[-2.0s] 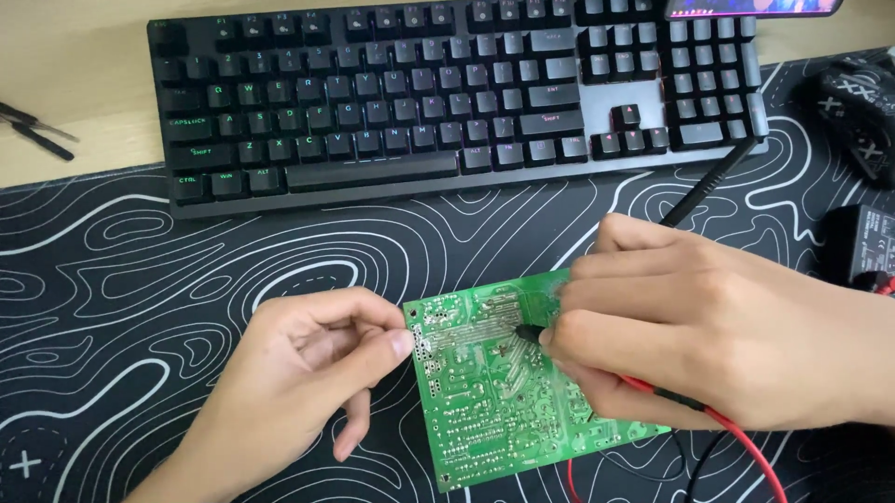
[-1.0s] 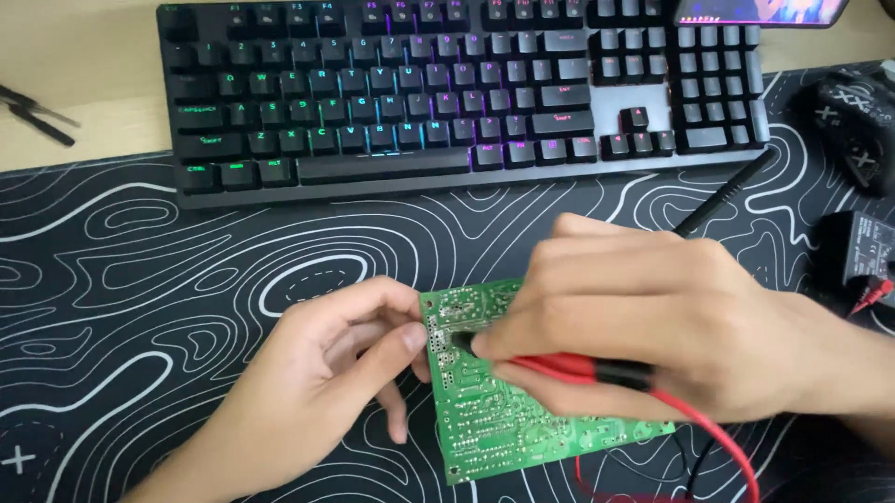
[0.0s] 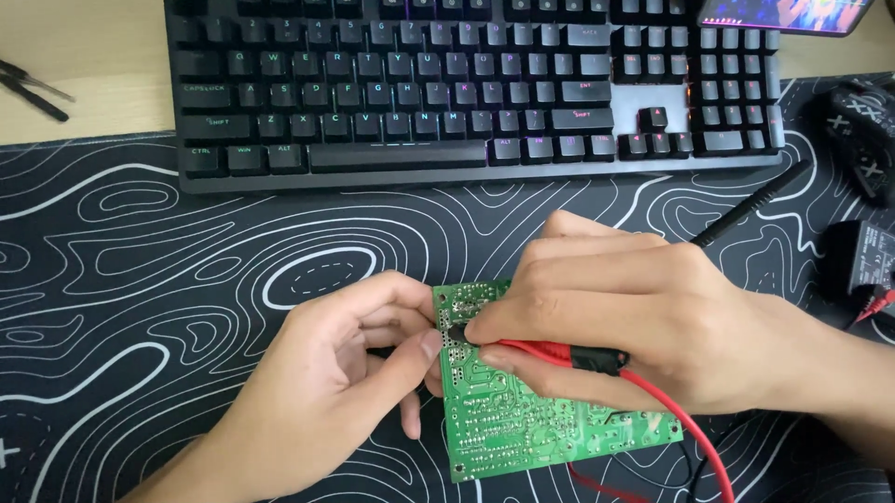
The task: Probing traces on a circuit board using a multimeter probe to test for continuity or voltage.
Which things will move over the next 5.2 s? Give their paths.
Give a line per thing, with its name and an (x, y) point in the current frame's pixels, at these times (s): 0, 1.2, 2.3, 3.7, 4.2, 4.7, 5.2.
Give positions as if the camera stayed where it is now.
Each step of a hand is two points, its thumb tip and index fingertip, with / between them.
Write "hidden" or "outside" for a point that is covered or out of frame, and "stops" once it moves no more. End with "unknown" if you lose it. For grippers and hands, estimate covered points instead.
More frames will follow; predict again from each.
red and black multimeter probe pair: (578, 340) (576, 318) (555, 330) (691, 296) (703, 304) (691, 304) (686, 307)
left hand: (442, 340)/(453, 347) (454, 356)/(442, 341) (449, 358)/(433, 345) (396, 301)/(421, 302) (431, 357)/(438, 331) (470, 394)/(432, 396) (465, 376)/(425, 379)
right hand: (487, 361)/(474, 350) (481, 335)/(484, 338) (468, 344)/(459, 347) (603, 306)/(592, 310) (615, 326)/(610, 321) (606, 331)/(597, 322) (603, 332)/(597, 328)

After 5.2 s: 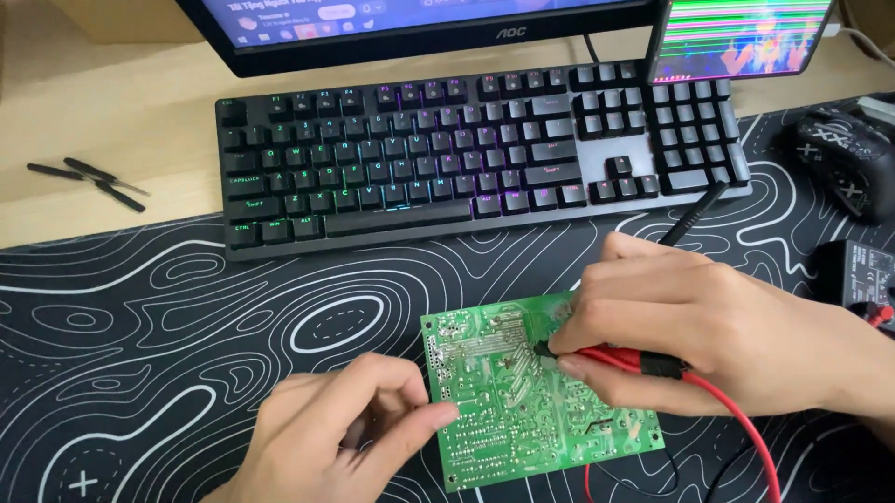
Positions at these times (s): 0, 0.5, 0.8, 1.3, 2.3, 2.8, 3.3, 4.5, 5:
red and black multimeter probe pair: (633, 344) (631, 343) (631, 342) (630, 342) (630, 342) (629, 337) (631, 349) (601, 354) (589, 363)
left hand: (454, 413)/(421, 416) (434, 393)/(412, 406) (446, 395)/(416, 401) (456, 395)/(423, 415) (336, 329)/(344, 344) (354, 423)/(317, 478) (388, 500)/(386, 502) (437, 363)/(432, 416) (443, 369)/(418, 418)
right hand: (566, 369)/(560, 365) (563, 364)/(558, 361) (563, 366)/(554, 363) (562, 363)/(560, 366) (558, 365)/(562, 366) (558, 360)/(562, 360) (559, 372)/(568, 375) (540, 374)/(520, 358) (527, 383)/(510, 370)

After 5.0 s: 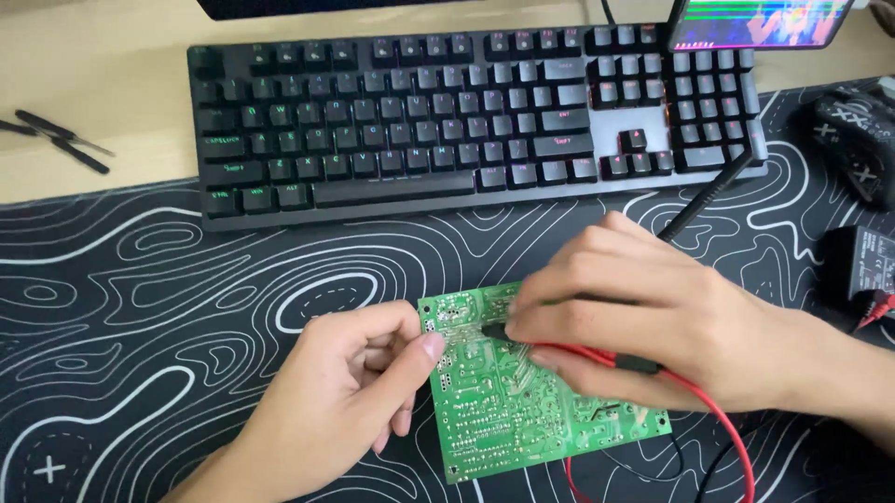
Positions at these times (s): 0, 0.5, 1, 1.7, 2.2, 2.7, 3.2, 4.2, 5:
red and black multimeter probe pair: (601, 337) (623, 345) (636, 342) (635, 339) (623, 341) (621, 342) (635, 344) (621, 344) (580, 340)
right hand: (533, 358)/(515, 344) (539, 363)/(554, 371) (560, 361)/(600, 379) (561, 345)/(586, 360) (549, 348)/(583, 368) (542, 355)/(570, 363) (560, 354)/(591, 364) (546, 354)/(574, 367) (509, 364)/(528, 369)

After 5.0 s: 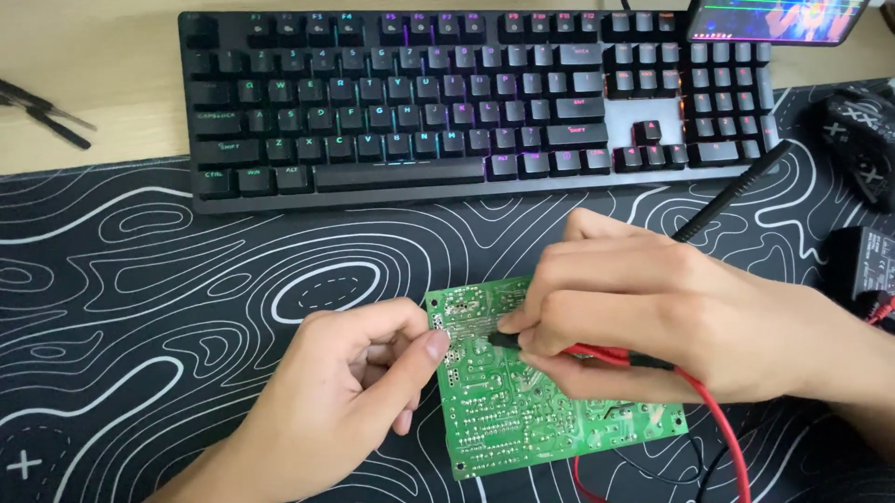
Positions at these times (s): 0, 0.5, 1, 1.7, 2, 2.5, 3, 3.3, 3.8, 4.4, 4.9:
red and black multimeter probe pair: (601, 335) (596, 344) (598, 345) (616, 340) (618, 331) (620, 346) stops
right hand: (525, 360)/(545, 365) (516, 359)/(546, 365) (521, 364)/(542, 365) (529, 364)/(539, 358) (533, 366)/(539, 349) (533, 373)/(541, 362) stops

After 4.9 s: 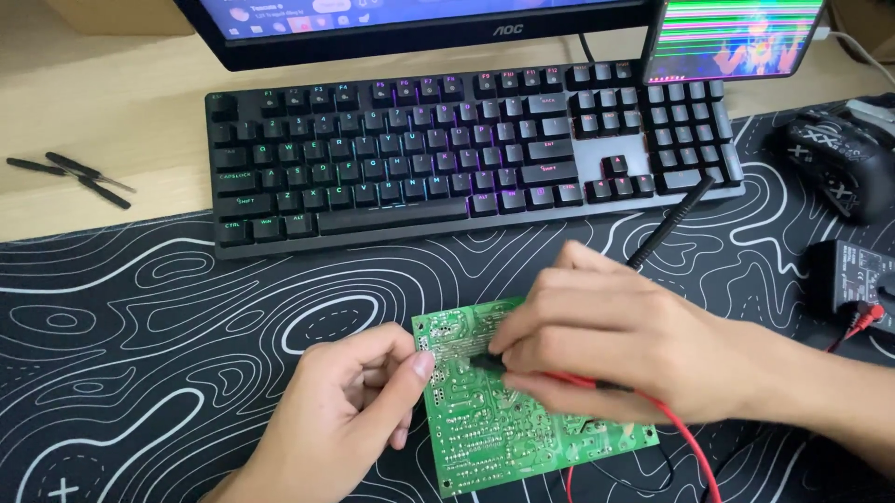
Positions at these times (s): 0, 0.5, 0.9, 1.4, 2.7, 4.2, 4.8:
red and black multimeter probe pair: (579, 359) (583, 363) (581, 371) (582, 370) (606, 372) (589, 367) (604, 352)
right hand: (506, 389)/(517, 381) (510, 384)/(529, 384) (509, 386)/(534, 389) (507, 382)/(532, 386) (536, 386)/(574, 396) (518, 377)/(550, 385) (537, 379)/(504, 368)

